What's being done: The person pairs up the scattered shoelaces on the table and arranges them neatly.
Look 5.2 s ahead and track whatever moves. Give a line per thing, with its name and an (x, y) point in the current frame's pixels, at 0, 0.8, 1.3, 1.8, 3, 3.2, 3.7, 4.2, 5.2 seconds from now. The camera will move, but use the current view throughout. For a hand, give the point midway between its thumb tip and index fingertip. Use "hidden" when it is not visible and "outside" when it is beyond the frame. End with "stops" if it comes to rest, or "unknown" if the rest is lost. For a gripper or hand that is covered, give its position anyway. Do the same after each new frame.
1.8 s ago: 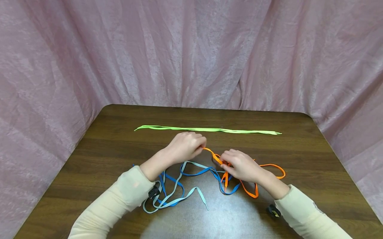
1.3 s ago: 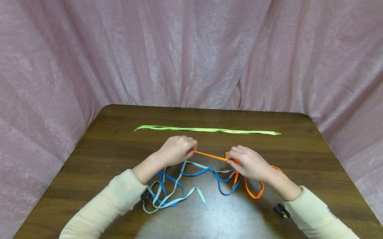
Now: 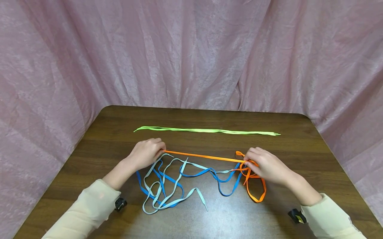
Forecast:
orange shoelace: (217, 159) (213, 156) (208, 155) (206, 154) (205, 156) (205, 156) (205, 156) (207, 149) (207, 141)
left hand: (163, 151) (143, 150) (133, 149) (128, 149) (122, 150) (121, 150) (123, 150) (128, 144) (133, 137)
right hand: (244, 164) (256, 160) (265, 160) (270, 160) (283, 160) (284, 160) (284, 158) (284, 152) (278, 143)

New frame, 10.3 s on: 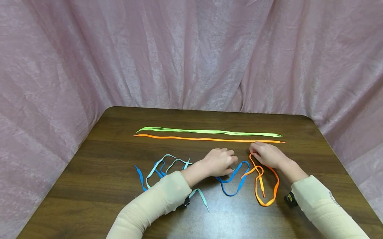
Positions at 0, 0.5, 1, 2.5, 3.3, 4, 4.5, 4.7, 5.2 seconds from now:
orange shoelace: (278, 183) (277, 183) (277, 184) (256, 203) (233, 185) (228, 163) (222, 161) (220, 160) (214, 158)
left hand: (231, 167) (245, 172) (248, 172) (211, 164) (178, 157) (159, 156) (153, 159) (151, 159) (142, 156)
right hand: (250, 154) (250, 153) (250, 153) (255, 156) (261, 156) (266, 159) (269, 159) (272, 158) (277, 155)

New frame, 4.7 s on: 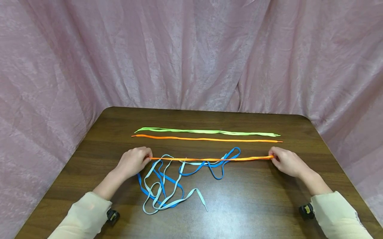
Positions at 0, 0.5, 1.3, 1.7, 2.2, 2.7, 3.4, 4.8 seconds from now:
orange shoelace: (218, 160) (212, 158) (207, 155) (206, 154) (205, 154) (205, 151) (206, 144) (207, 141)
left hand: (149, 159) (140, 156) (127, 154) (125, 153) (124, 151) (126, 147) (130, 140) (134, 136)
right hand: (269, 158) (274, 155) (278, 153) (281, 155) (283, 154) (282, 153) (280, 146) (277, 143)

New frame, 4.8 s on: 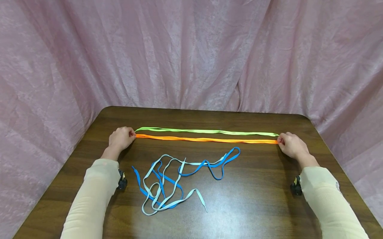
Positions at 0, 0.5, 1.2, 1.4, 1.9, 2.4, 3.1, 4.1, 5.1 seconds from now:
left hand: (133, 136) (133, 137) (137, 136) (141, 138) (155, 145) (169, 158) (178, 172) (176, 171) (174, 170)
right hand: (277, 143) (276, 143) (265, 143) (260, 144) (251, 147) (241, 150) (230, 156) (215, 167) (218, 163)

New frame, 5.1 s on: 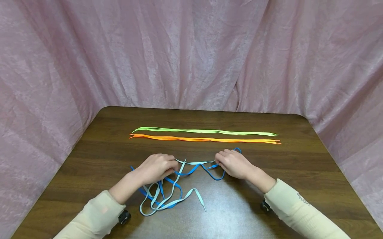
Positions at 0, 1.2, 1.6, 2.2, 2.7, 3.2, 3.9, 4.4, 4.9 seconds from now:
dark blue shoelace: (205, 169) (215, 167) (214, 162) (212, 160) (209, 156) (207, 152) (205, 149) stops
left hand: (173, 170) (153, 162) (147, 163) (138, 159) (133, 155) (131, 149) stops
right hand: (217, 163) (263, 153) (276, 156) (284, 158) (283, 157) (280, 153) (275, 150) stops

